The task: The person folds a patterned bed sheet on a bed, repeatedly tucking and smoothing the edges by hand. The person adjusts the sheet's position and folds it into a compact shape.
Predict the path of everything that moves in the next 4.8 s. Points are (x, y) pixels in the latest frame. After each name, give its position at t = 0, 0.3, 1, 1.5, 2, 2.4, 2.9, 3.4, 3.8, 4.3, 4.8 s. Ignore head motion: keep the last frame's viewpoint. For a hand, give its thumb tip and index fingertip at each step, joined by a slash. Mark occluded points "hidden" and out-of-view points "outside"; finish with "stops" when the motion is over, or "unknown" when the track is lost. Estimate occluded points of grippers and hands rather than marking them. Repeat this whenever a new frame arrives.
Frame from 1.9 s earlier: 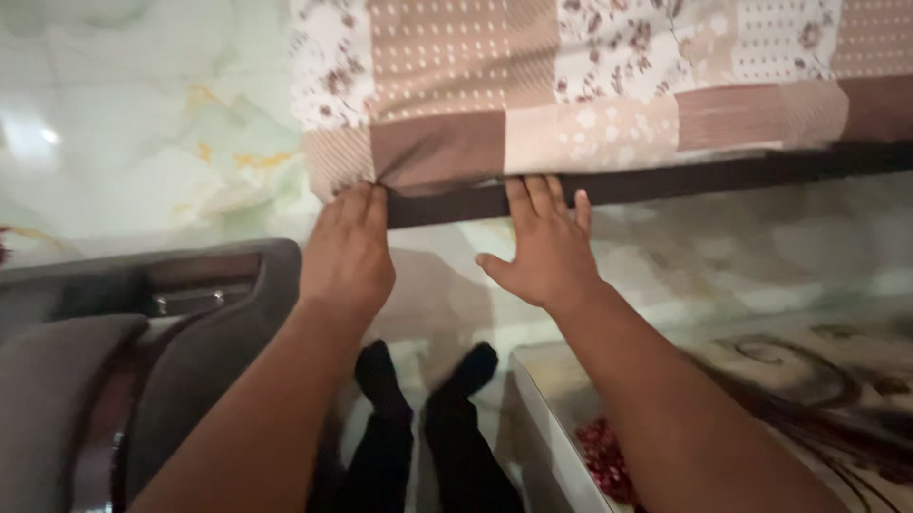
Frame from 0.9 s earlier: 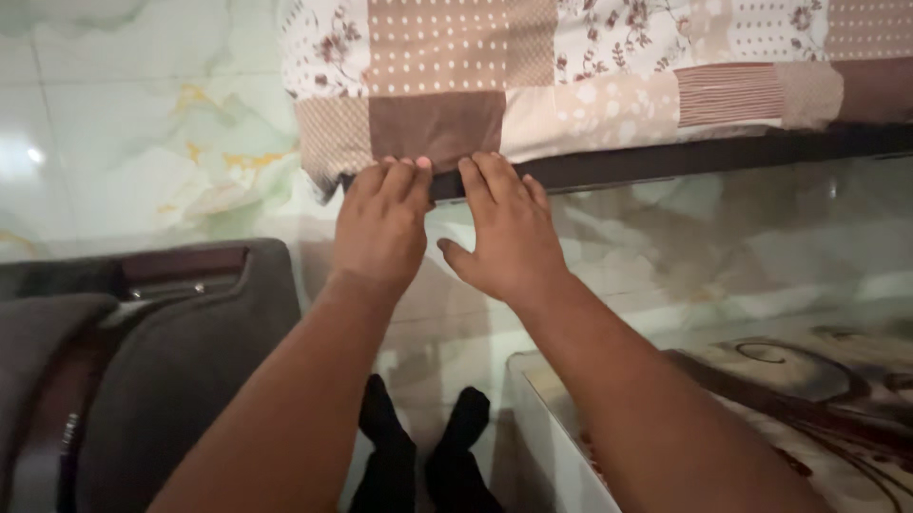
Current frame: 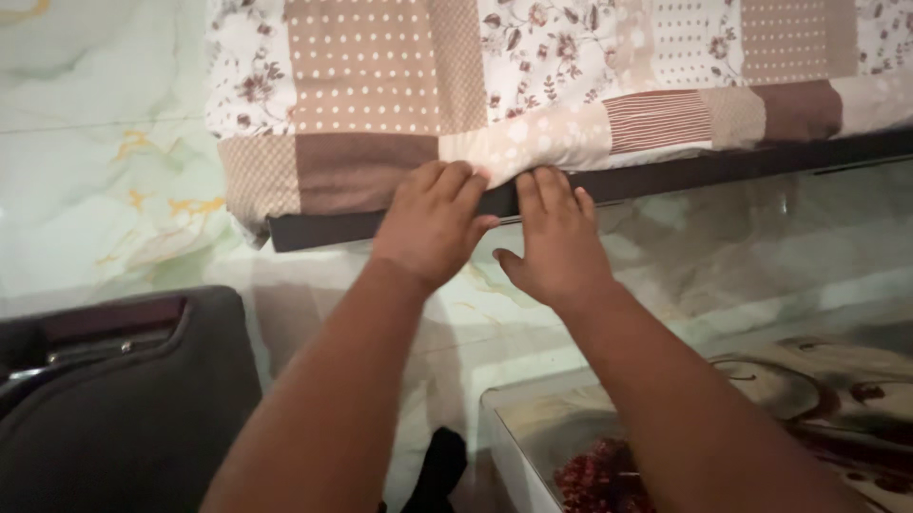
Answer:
brown and white patchwork bed sheet: (542, 88) (538, 76) (528, 72) (504, 95) (510, 87) (501, 77) (517, 93) (551, 32) (546, 36) outside outside
left hand: (491, 223)/(482, 175) (490, 222)/(480, 176) (496, 221)/(502, 168) (534, 204)/(550, 152) (536, 200)/(547, 164) (424, 235)/(426, 171) (624, 211)/(633, 162) (612, 198)/(621, 176) (608, 203)/(616, 173) (359, 231)/(348, 191) (299, 231)/(316, 208)
right hand: (498, 262)/(521, 178) (493, 276)/(518, 176) (517, 243)/(532, 161) (550, 228)/(571, 152) (565, 212)/(574, 166) (614, 217)/(634, 151) (653, 204)/(677, 157) (639, 190)/(644, 152) (635, 187)/(631, 175) (456, 243)/(457, 181) (399, 205)/(402, 167)

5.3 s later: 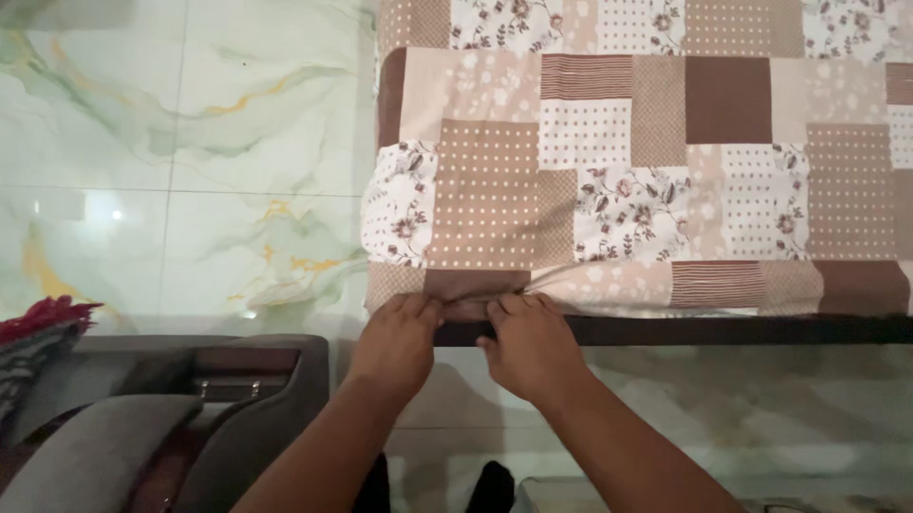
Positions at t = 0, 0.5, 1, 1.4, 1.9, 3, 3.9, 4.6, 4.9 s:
brown and white patchwork bed sheet: (635, 157) (627, 145) (618, 105) (614, 97) (655, 77) (558, 101) (516, 91) (471, 70) (465, 80)
left hand: (429, 323)/(433, 313) (422, 333)/(401, 314) (413, 225)/(382, 253) (408, 229)/(371, 251) (405, 227)/(381, 248) (407, 270)/(376, 266) (399, 145)/(435, 149) (370, 136)/(410, 137) (326, 144)/(375, 146)
right hand: (481, 339)/(488, 315) (499, 327)/(497, 323) (499, 339)/(492, 320) (491, 335)/(488, 316) (485, 332)/(489, 325) (453, 326)/(473, 319) (428, 287)/(474, 302) (422, 286)/(462, 313) (346, 235)/(395, 261)

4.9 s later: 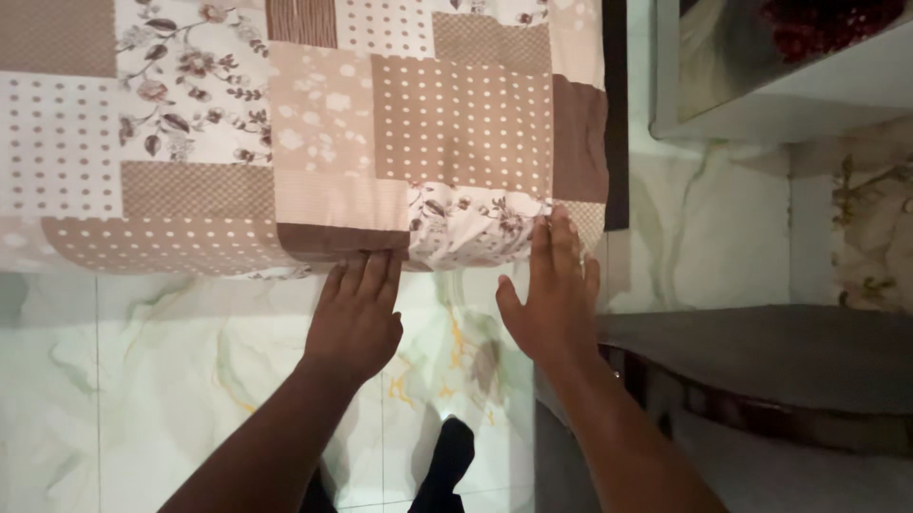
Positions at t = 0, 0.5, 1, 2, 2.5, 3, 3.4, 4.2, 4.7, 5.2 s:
brown and white patchwork bed sheet: (307, 131) (320, 131) (309, 141) (339, 60) outside (344, 19) (361, 26) outside outside outside
left hand: (389, 310)/(392, 251) (416, 308)/(396, 246) (343, 303)/(328, 259) (540, 202)/(562, 145) (555, 161)/(577, 113) (537, 203)/(559, 115) (573, 124)/(598, 58) (565, 107)/(596, 30) (604, 152)/(632, 116) (615, 203)/(597, 189)
right hand: (505, 278)/(541, 219) (495, 276)/(534, 208) (487, 277)/(533, 207) (535, 205)/(574, 154) (552, 200)/(580, 145) (573, 228)/(561, 233) (585, 214)/(554, 206) (593, 219)/(568, 188) (599, 213)/(571, 184) (555, 228)/(543, 199)

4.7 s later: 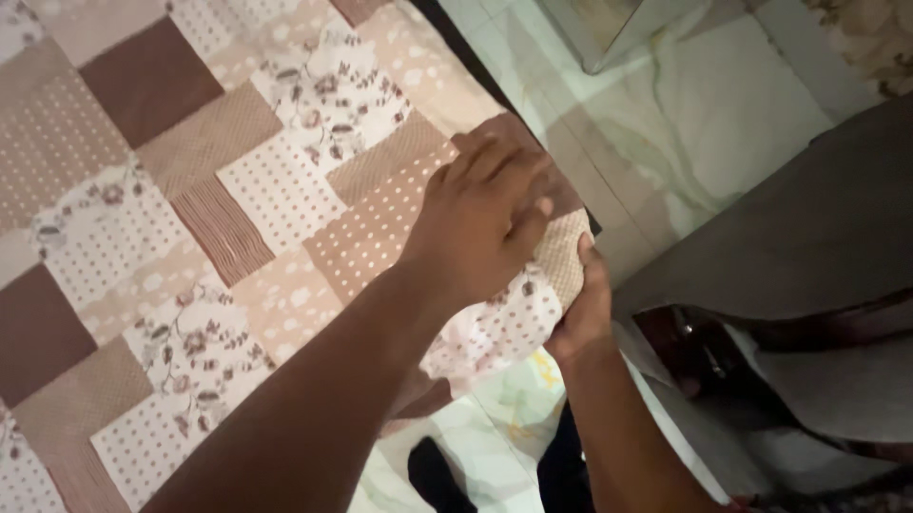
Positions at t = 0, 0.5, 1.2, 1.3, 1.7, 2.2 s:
brown and white patchwork bed sheet: (250, 214) (303, 184) (307, 179) (308, 171) (293, 191) (273, 162)
left hand: (534, 213)/(538, 162) (594, 216)/(573, 208) (588, 231)/(577, 225) (586, 237)/(581, 203) (574, 239)/(547, 176) (578, 230)/(532, 171)
right hand: (585, 238)/(544, 222) (562, 259)/(535, 240) (552, 268)/(528, 256) (558, 261)/(533, 245) (565, 266)/(552, 265) (629, 238)/(629, 235)

